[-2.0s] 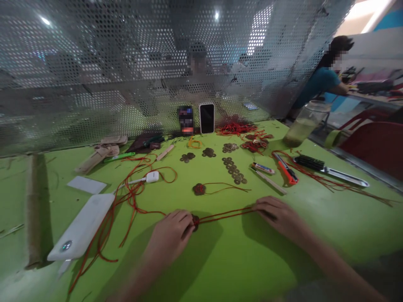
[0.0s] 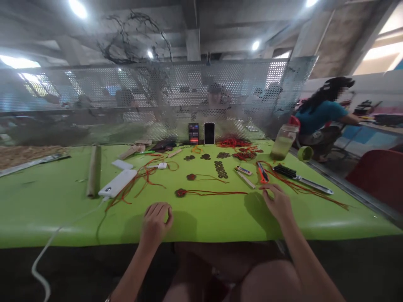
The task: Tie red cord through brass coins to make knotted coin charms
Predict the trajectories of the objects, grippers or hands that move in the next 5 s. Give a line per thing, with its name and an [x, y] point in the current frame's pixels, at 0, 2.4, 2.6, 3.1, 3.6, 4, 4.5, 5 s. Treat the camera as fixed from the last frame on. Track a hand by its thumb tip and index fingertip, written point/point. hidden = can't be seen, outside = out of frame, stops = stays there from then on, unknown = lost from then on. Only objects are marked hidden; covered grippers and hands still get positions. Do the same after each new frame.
right hand: [265, 190]/[261, 189] [211, 186]/[206, 187] [211, 187]/[206, 188] [215, 182]/[215, 183] [216, 182]/[216, 183] [216, 182]/[216, 183] [216, 182]/[216, 184] [207, 196]/[204, 192]

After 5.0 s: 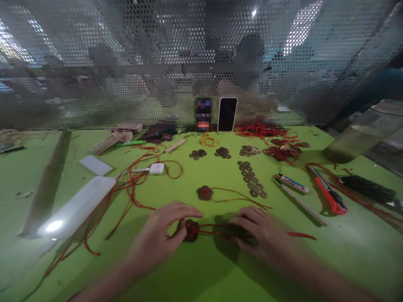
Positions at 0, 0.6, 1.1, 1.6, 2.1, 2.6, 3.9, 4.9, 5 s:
coin charm with short red cord: hidden hidden hidden hidden [289, 156] [299, 160] [208, 221] [198, 218] [200, 218]
left hand: [188, 224]/[204, 215] [199, 233]/[202, 233] [196, 231]/[200, 233] [194, 231]/[199, 231] [193, 229]/[197, 229] [209, 218]/[219, 201] [227, 228]/[225, 225] [238, 259]/[233, 224] [242, 267]/[234, 225]
right hand: [237, 238]/[229, 226] [245, 232]/[244, 236] [283, 239]/[278, 240] [316, 247]/[308, 247] [288, 158]/[296, 161] [298, 134]/[293, 138] [329, 172]/[319, 171] [358, 179]/[346, 175] [333, 180]/[319, 175]

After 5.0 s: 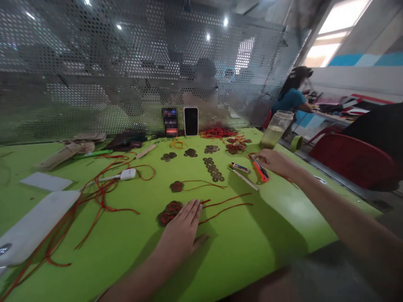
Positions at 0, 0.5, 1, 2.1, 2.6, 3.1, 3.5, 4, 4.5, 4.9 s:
wooden pen-shaped tool: [244, 178] [251, 173] [231, 178] [237, 185] [236, 183] [235, 185] [234, 185] [229, 186] [239, 176] [233, 180]
left hand: [209, 233]/[202, 207] [211, 231]/[203, 205] [215, 227]/[208, 208] [216, 222]/[209, 208] [205, 204]/[206, 201] [202, 200]/[207, 201] [207, 202]/[209, 202] stops
right hand: [261, 162]/[255, 160] [241, 173]/[239, 172] [214, 185]/[216, 184] [218, 199]/[221, 194] [218, 198]/[220, 194] [218, 199]/[220, 195] [218, 199]/[219, 195] [217, 201]/[219, 199] [218, 189]/[218, 189] [215, 195]/[218, 197]

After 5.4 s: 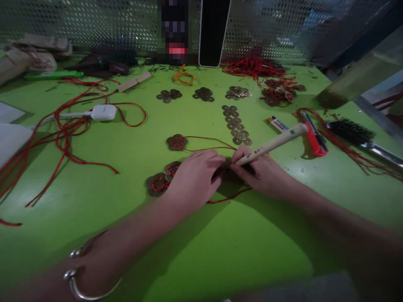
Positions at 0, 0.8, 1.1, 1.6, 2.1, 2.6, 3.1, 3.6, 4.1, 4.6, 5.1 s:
wooden pen-shaped tool: [269, 147] [258, 147] [261, 144] [257, 148] [264, 142] [260, 147] [253, 150] [255, 142] [276, 147] [284, 181] [278, 183]
left hand: [219, 172]/[222, 175] [218, 171]/[223, 173] [218, 171]/[223, 174] [219, 173]/[222, 173] [218, 170]/[220, 172] [218, 171]/[219, 171] [216, 172]/[218, 172] [212, 173]/[215, 170] [214, 174]/[219, 170] [226, 173]/[231, 172] [223, 170]/[225, 168]
right hand: [231, 166]/[233, 169] [229, 165]/[228, 169] [230, 164]/[231, 168] [228, 166]/[228, 170] [231, 162]/[232, 166] [229, 165]/[229, 170] [229, 165]/[231, 172] [229, 161]/[229, 167] [238, 157]/[235, 154] [236, 169]/[229, 175] [238, 168]/[233, 170]

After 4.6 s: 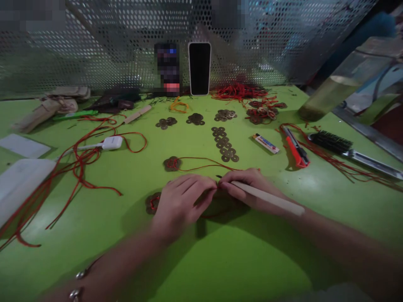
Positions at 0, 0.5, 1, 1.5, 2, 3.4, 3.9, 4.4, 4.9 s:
wooden pen-shaped tool: [263, 195] [260, 197] [262, 189] [260, 192] [261, 187] [266, 173] [258, 169] [258, 150] [254, 151]
left hand: [213, 191]/[216, 189] [212, 188]/[214, 186] [210, 184]/[214, 184] [208, 183]/[214, 181] [208, 185]/[215, 178] [202, 185]/[207, 179] [206, 186]/[210, 178] [216, 193]/[219, 182] [216, 195]/[222, 180]
right hand: [222, 186]/[218, 192] [226, 185]/[222, 186] [228, 178]/[222, 181] [224, 177]/[224, 180] [227, 174]/[227, 178] [232, 164]/[230, 162] [230, 169]/[229, 167] [231, 166]/[233, 169] [235, 163]/[235, 169]

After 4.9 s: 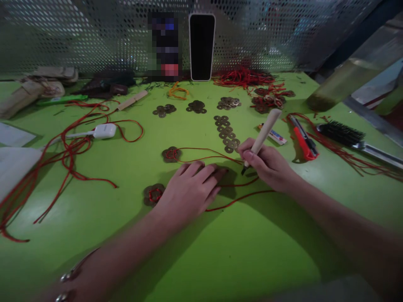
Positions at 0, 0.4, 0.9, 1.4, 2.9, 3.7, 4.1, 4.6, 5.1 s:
right hand: [240, 154]/[240, 160] [233, 158]/[242, 159] [233, 156]/[244, 161] [231, 161]/[243, 164] stops

